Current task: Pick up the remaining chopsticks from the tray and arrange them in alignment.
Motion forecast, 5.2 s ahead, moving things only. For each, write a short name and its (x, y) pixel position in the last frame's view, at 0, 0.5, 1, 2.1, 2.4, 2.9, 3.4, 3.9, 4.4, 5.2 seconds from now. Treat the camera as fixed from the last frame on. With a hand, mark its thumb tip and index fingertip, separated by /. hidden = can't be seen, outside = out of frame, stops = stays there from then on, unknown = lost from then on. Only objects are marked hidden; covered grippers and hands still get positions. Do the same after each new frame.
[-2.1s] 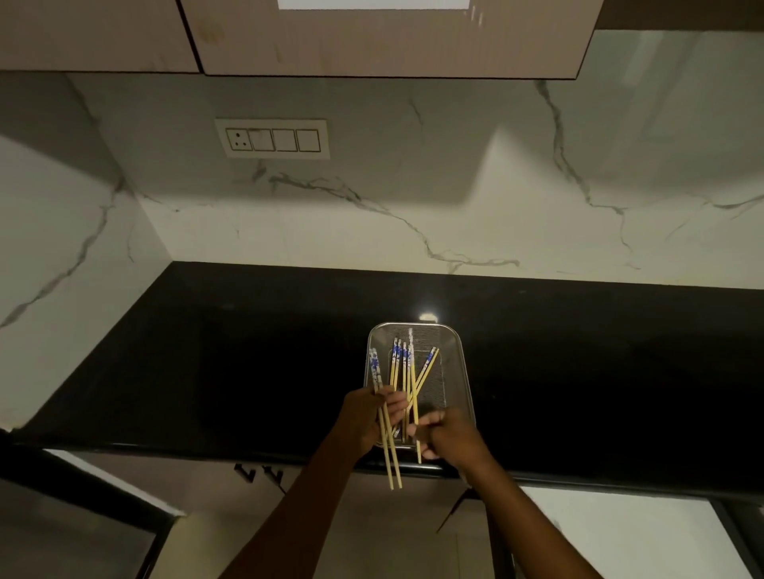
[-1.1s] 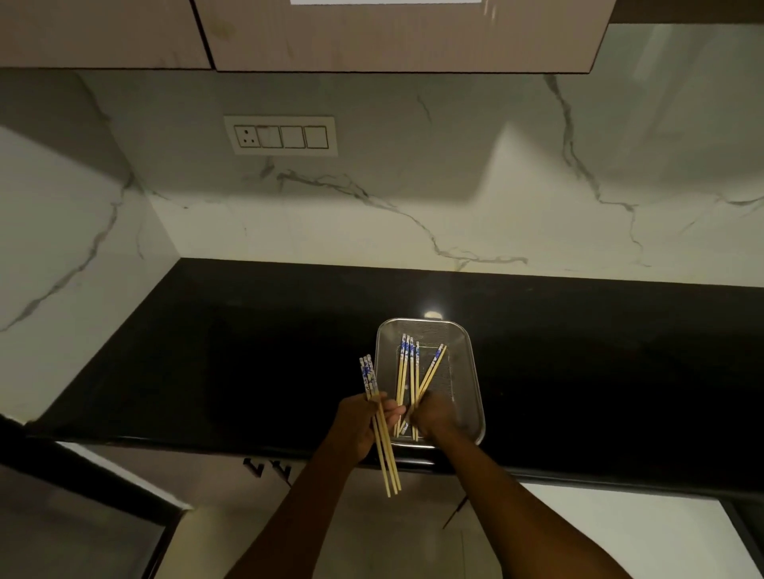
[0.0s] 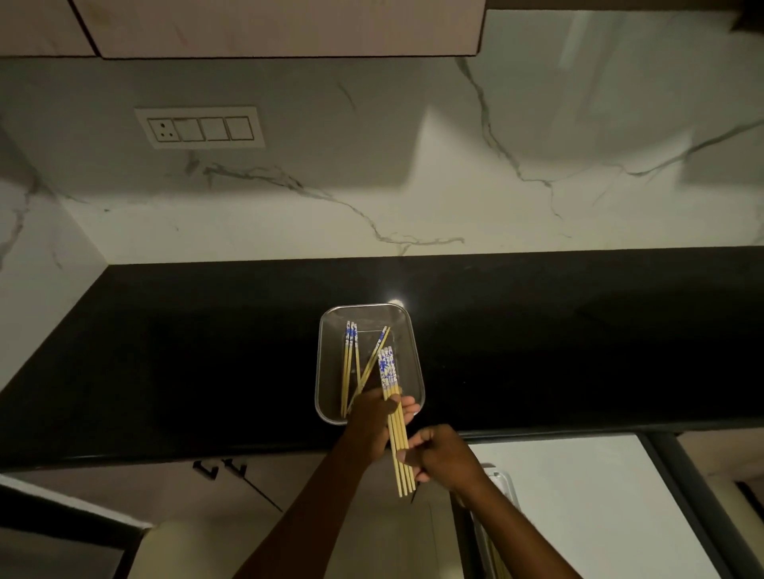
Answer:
bunch of blue-patterned wooden chopsticks: (396, 421) (484, 478) (526, 532) (500, 554) (502, 552) (502, 554) (506, 553) (486, 513) stops
left hand: (396, 398)/(404, 393) (484, 459)/(493, 453) (525, 516)/(531, 510) (508, 555)/(511, 538) (505, 555)/(511, 537) (507, 547)/(506, 536) (513, 539)/(512, 524) (481, 471)/(470, 433) (370, 403)/(353, 368) (332, 371)/(327, 370)
right hand: (400, 453)/(404, 452) (477, 508)/(479, 514) (525, 562)/(533, 574) (511, 578)/(510, 571) (506, 571)/(512, 564) (508, 570)/(510, 559) (516, 555)/(513, 550) (503, 479)/(516, 443) (399, 394)/(407, 359) (351, 394)/(349, 395)

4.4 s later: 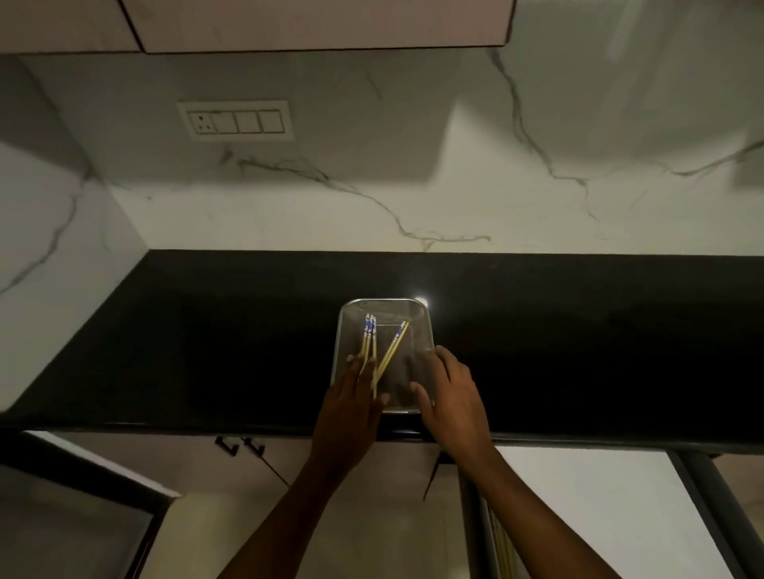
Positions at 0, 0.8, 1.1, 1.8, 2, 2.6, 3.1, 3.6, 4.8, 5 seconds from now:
bunch of blue-patterned wooden chopsticks: (375, 352) (365, 352) (345, 368) (327, 375) (348, 377) (340, 381) (328, 386) (363, 388) (351, 408) (354, 403)
left hand: (384, 395)/(369, 360) (349, 361)/(344, 360) (342, 358)/(345, 355) (325, 362)/(329, 358) (342, 362)/(348, 360) (337, 366)/(340, 361) (319, 370)/(326, 366) (355, 370)/(360, 368) (349, 391)/(350, 387) (347, 388)/(353, 382)
right hand: (412, 388)/(423, 354) (366, 385)/(364, 386) (353, 389)/(352, 397) (357, 376)/(356, 373) (349, 395)/(349, 391) (352, 379)/(352, 388) (355, 369)/(357, 374) (364, 412)/(363, 410) (378, 378)/(376, 385) (378, 367)/(376, 368)

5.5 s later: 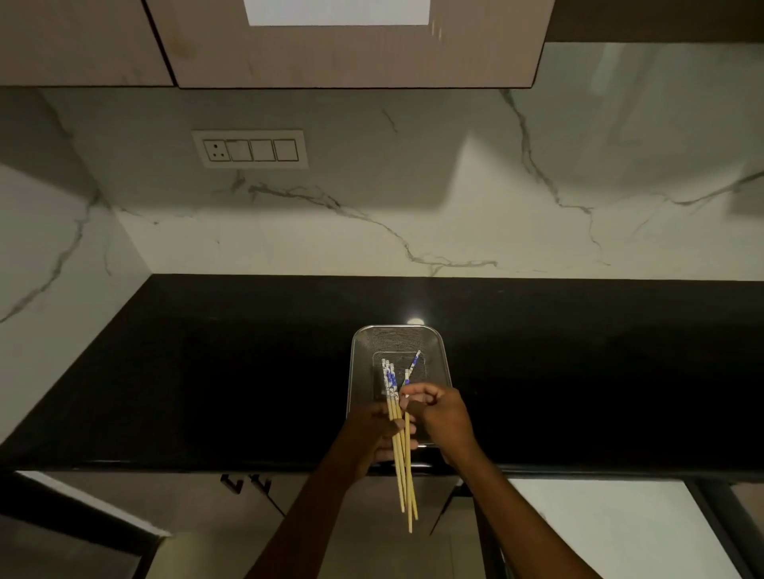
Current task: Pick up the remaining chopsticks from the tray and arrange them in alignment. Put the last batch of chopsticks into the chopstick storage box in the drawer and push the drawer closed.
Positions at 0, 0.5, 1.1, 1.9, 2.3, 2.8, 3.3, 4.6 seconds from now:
bunch of blue-patterned wooden chopsticks: (400, 442) (408, 454) (401, 456) (352, 434) (384, 442) (441, 472) (538, 511) (607, 578)
left hand: (402, 423)/(407, 415) (415, 438)/(415, 422) (410, 445)/(409, 437) (362, 429)/(365, 423) (389, 429)/(391, 421) (431, 450)/(432, 442) (502, 496)/(501, 484) (554, 576)/(528, 561)
right hand: (406, 402)/(403, 392) (406, 407)/(413, 363) (399, 404)/(400, 377) (390, 393)/(389, 397) (409, 451)/(408, 455) (438, 469)/(441, 479) (503, 532)/(506, 534) outside

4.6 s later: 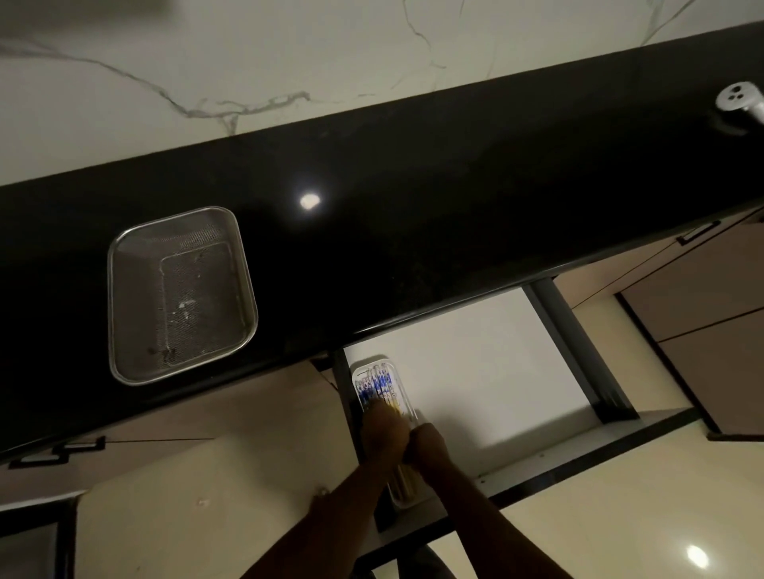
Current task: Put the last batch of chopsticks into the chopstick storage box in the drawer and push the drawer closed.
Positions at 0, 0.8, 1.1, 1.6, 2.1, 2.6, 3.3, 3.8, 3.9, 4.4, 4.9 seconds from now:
bunch of blue-patterned wooden chopsticks: (392, 432) (393, 431) (391, 432) (387, 437) (379, 452) (379, 452) (379, 452) (379, 452) (379, 452) (379, 452) hidden
black-framed drawer with white base: (486, 396) (486, 396) (486, 396) (486, 396) (486, 396) (486, 396) (484, 399) (470, 372) (468, 367) (455, 342) (436, 316)
left hand: (398, 413)/(379, 408) (397, 421)/(403, 404) (398, 419)/(398, 408) (397, 423)/(396, 410) (412, 434)/(406, 421) (393, 491)/(386, 472) (406, 516)/(430, 548) unknown
right hand: (401, 449)/(408, 449) (394, 446)/(402, 439) (385, 447)/(397, 437) (389, 448)/(397, 440) (418, 445)/(409, 433) (436, 471)/(438, 456) (509, 494)/(506, 501) unknown

